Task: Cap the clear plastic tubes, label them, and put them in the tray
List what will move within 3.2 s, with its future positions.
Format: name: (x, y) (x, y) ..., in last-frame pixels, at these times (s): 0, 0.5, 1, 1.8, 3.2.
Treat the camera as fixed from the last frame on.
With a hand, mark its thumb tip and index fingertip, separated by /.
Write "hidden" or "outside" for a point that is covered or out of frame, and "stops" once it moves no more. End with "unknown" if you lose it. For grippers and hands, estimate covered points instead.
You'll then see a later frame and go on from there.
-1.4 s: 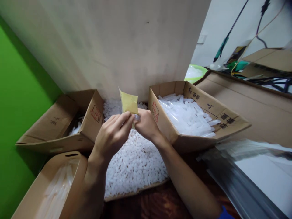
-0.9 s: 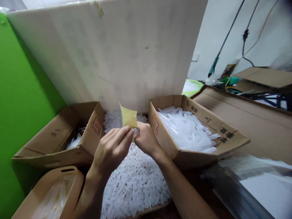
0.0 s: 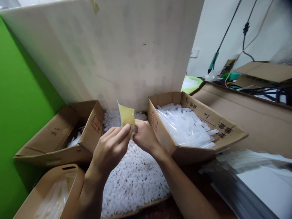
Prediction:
yellow sticker label sheet: (127, 117) (126, 117) (127, 115) (127, 116) (118, 121)
left hand: (130, 134)/(133, 132) (129, 133)/(133, 130) (129, 132)/(133, 131) (129, 134)/(134, 132) (119, 126)/(110, 112)
right hand: (132, 129)/(132, 133) (132, 130)/(131, 134) (132, 131)/(131, 133) (132, 129)/(133, 134) (118, 134)/(118, 132)

